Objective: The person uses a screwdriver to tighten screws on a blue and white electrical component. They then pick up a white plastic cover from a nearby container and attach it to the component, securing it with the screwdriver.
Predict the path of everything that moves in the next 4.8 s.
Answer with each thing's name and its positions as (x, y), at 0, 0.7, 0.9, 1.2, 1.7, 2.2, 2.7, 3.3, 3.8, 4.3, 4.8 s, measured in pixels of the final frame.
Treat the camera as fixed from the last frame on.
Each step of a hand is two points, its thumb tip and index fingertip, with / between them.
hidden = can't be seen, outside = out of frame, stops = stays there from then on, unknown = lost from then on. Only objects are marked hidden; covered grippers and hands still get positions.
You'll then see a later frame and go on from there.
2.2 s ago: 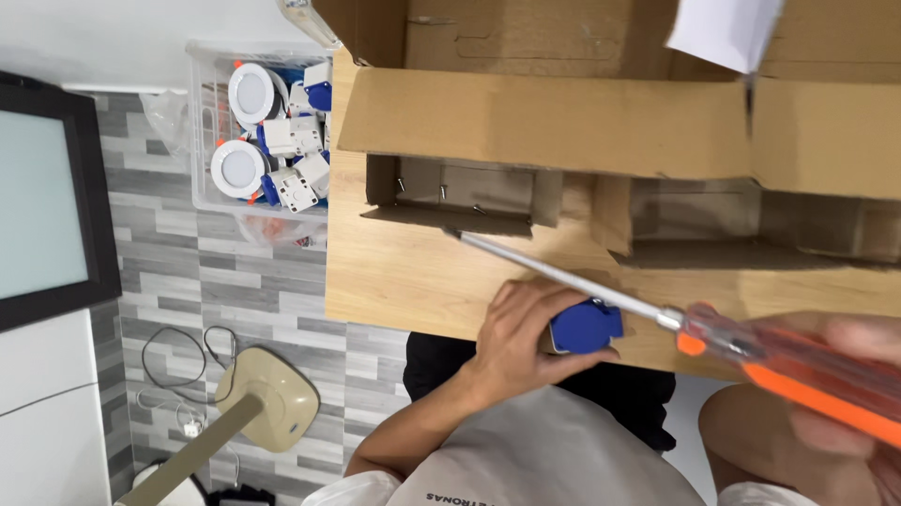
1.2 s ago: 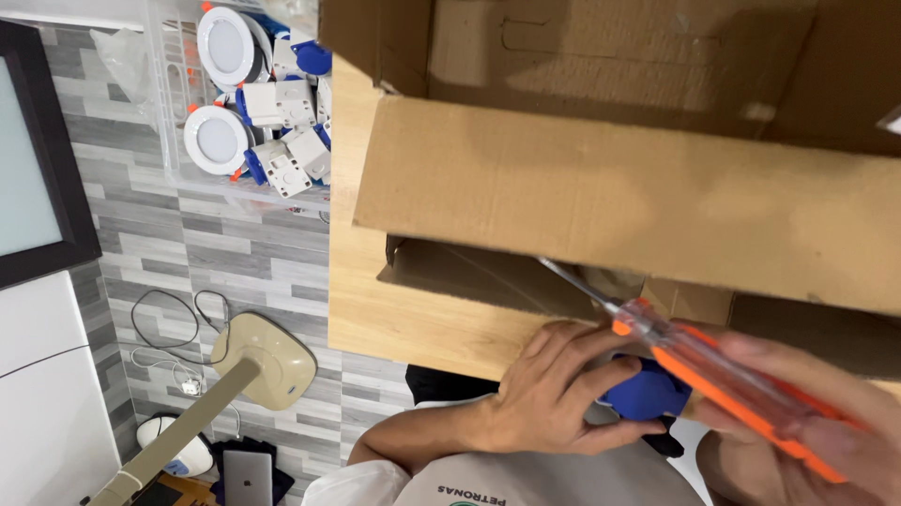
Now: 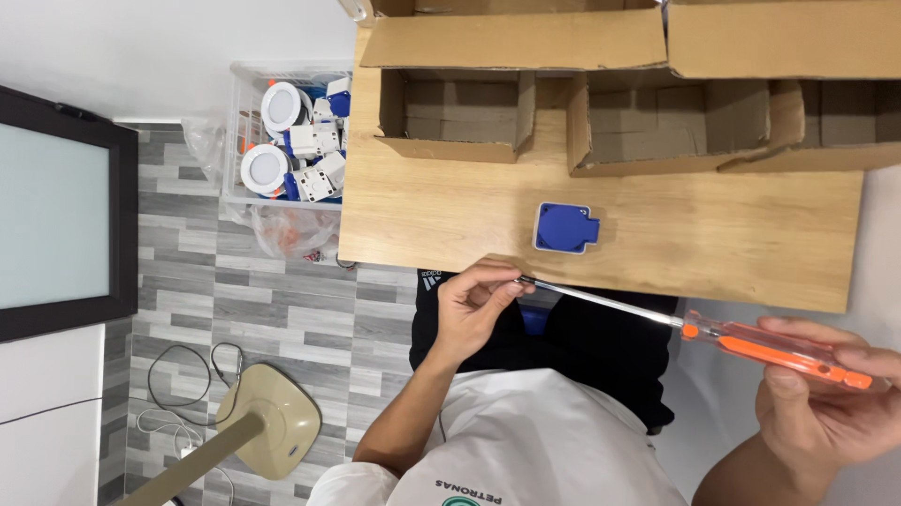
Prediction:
orange and clear handled screwdriver: (704, 329) (702, 329) (714, 336) (737, 348) (743, 256) (683, 244) (683, 244) (661, 258) (682, 257) (675, 257) (669, 265)
small silver screw: (518, 280) (528, 291) (543, 309) (552, 311) (585, 242) stops
left hand: (518, 288)/(518, 276) (528, 297)/(530, 289) (541, 313)/(542, 307) (564, 329)/(564, 303) (586, 270)/(565, 199) (587, 261)/(572, 195) stops
right hand: (784, 365)/(850, 360) (775, 365)/(834, 355) (790, 365)/(848, 351) (823, 383)/(776, 338) (776, 275)/(815, 220) (644, 271)/(740, 210) (691, 263)/(712, 191) (661, 277)/(680, 243) (623, 270)/(710, 231) (686, 285)/(680, 228) (615, 248)/(683, 229)

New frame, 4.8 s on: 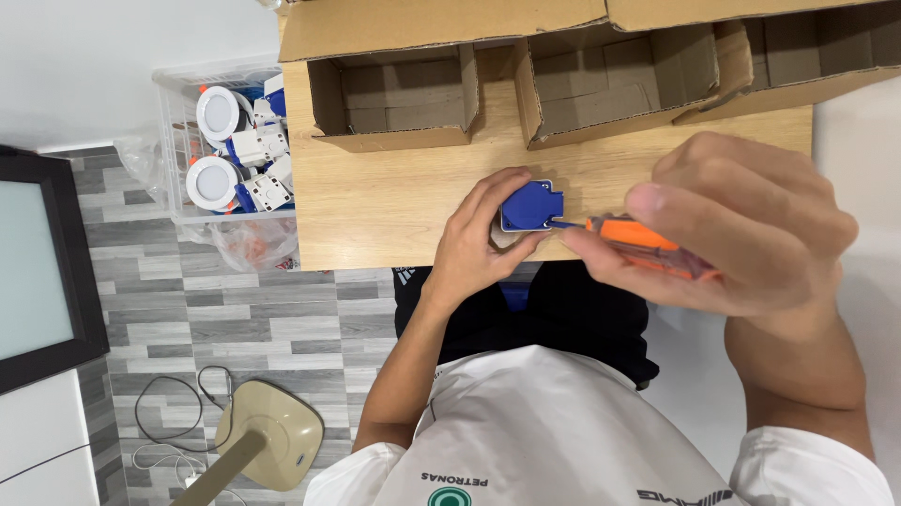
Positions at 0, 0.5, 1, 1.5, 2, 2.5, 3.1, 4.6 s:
orange and clear handled screwdriver: (629, 239) (627, 260) (618, 236) (638, 274) (620, 229) (629, 246) (623, 237) (620, 244)
right hand: (573, 227)/(638, 201) (682, 260)/(610, 226) (555, 242)/(623, 199) (689, 259)/(596, 245) (548, 250)/(629, 195) (639, 252)/(597, 218) (650, 232)/(595, 213) (648, 234)/(613, 218)

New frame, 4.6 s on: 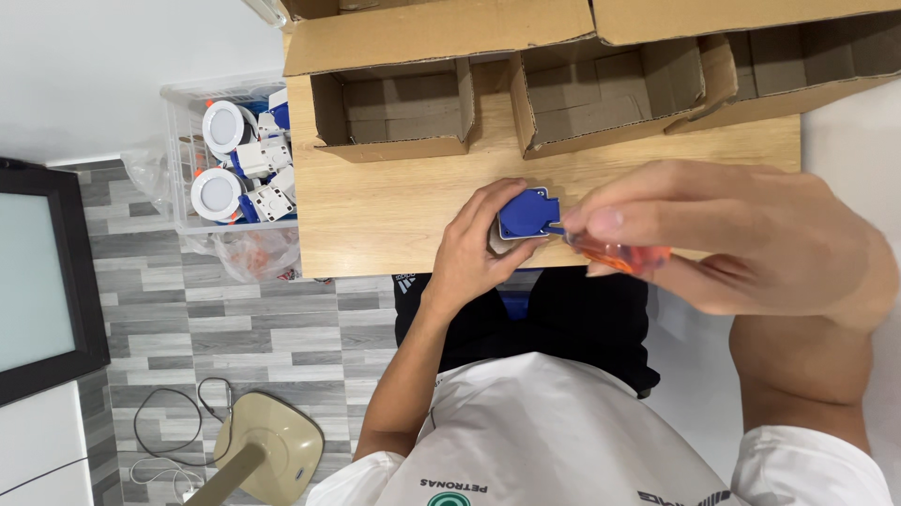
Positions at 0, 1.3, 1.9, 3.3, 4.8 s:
orange and clear handled screwdriver: (608, 249) (598, 244) (601, 221) (635, 189) (626, 254)
left hand: (545, 240)/(524, 185) (546, 238)/(526, 185) (546, 230)/(515, 192) (532, 228)/(535, 185) (453, 252)/(435, 231)
right hand: (636, 239)/(600, 223) (625, 246)/(594, 257) (553, 218)/(604, 186) (709, 200)/(711, 184) (720, 286)/(750, 255)

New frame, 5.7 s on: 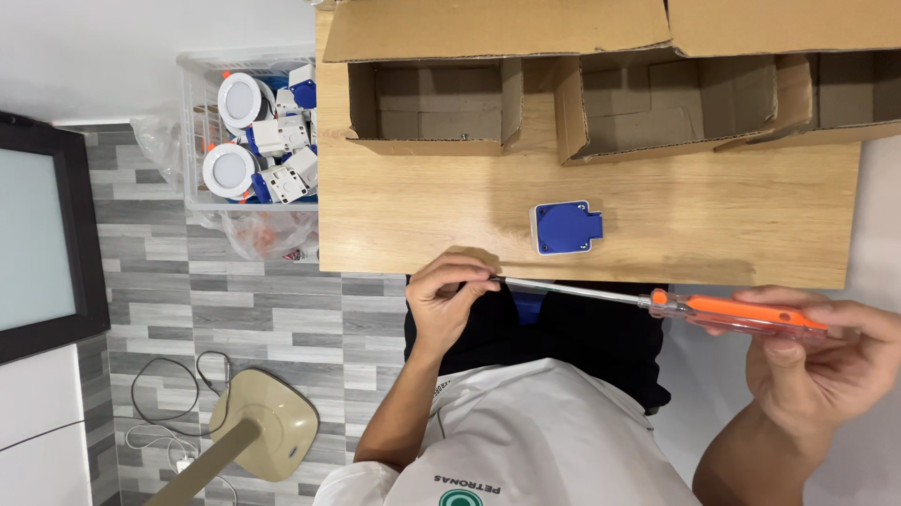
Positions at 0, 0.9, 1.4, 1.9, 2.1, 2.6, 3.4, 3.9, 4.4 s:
orange and clear handled screwdriver: (676, 305) (597, 334) (512, 323) (484, 297) (511, 263) (534, 263) (531, 284) (564, 271) (575, 271)
small silver screw: (493, 278) (507, 345) (527, 333) (570, 307) (590, 283) (592, 272) (581, 270) hidden hidden
left hand: (498, 280)/(488, 278) (560, 374)/(554, 309) (534, 346)/(517, 289) (539, 329)/(430, 309) (556, 286)/(465, 272) (571, 282)/(501, 261) (590, 290)/(542, 220) (557, 272)/(575, 232) (572, 263)/(585, 243)
right hand: (783, 343)/(820, 318) (630, 349)/(635, 316) (580, 257)/(601, 188) (576, 252)/(584, 199) stops

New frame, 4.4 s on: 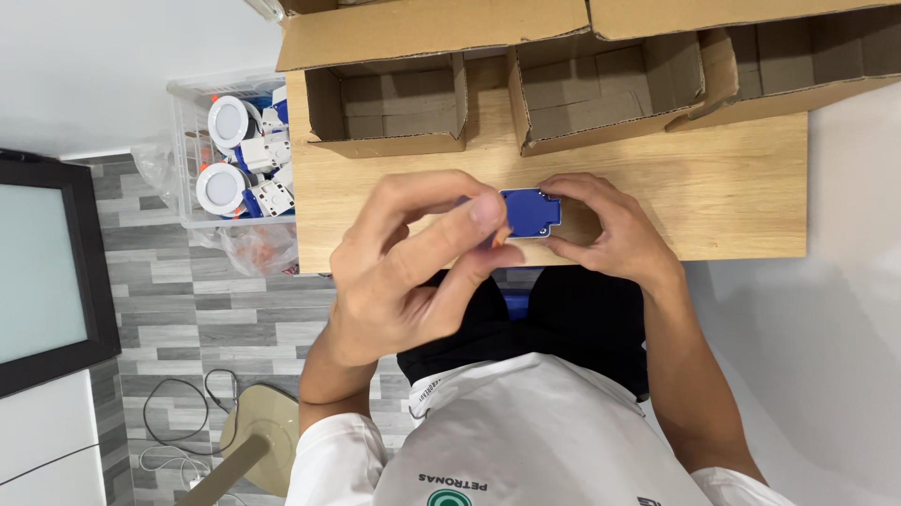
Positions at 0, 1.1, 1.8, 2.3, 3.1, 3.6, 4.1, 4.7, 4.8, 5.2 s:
orange and clear handled screwdriver: (496, 235) (487, 227) (491, 237) (504, 274) (504, 257) (504, 256) (497, 243) (495, 236) (506, 236) (500, 240)
left hand: (501, 232)/(489, 203) (526, 240)/(486, 192) (536, 252)/(486, 202) (541, 276)/(517, 230) (546, 270)/(516, 218) (538, 275)/(513, 217) (495, 248)/(512, 205) (500, 242)/(503, 207) (532, 260)/(499, 210) (495, 235)/(506, 201)

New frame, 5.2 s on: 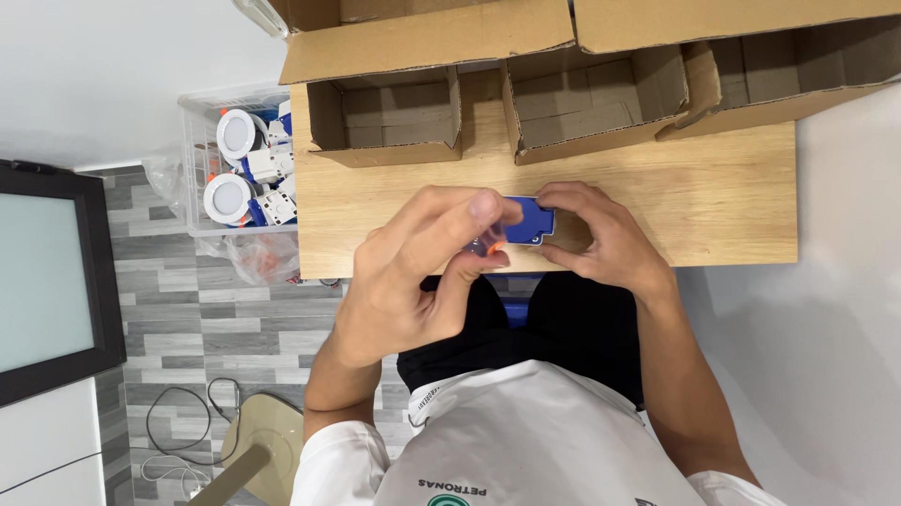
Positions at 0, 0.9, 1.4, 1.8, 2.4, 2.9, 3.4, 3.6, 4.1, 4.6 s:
orange and clear handled screwdriver: (487, 240) (505, 258) (502, 246) (502, 256) (502, 262) (500, 262) (500, 267) (499, 257) (488, 243) (485, 224)
left hand: (485, 237)/(491, 202) (535, 260)/(511, 223) (529, 262)/(496, 213) (544, 282)/(503, 224) (526, 265)/(498, 228) (523, 261)/(500, 229) (525, 283)/(507, 233) (508, 246)/(492, 223) (508, 264)/(487, 213) (496, 233)/(479, 194)

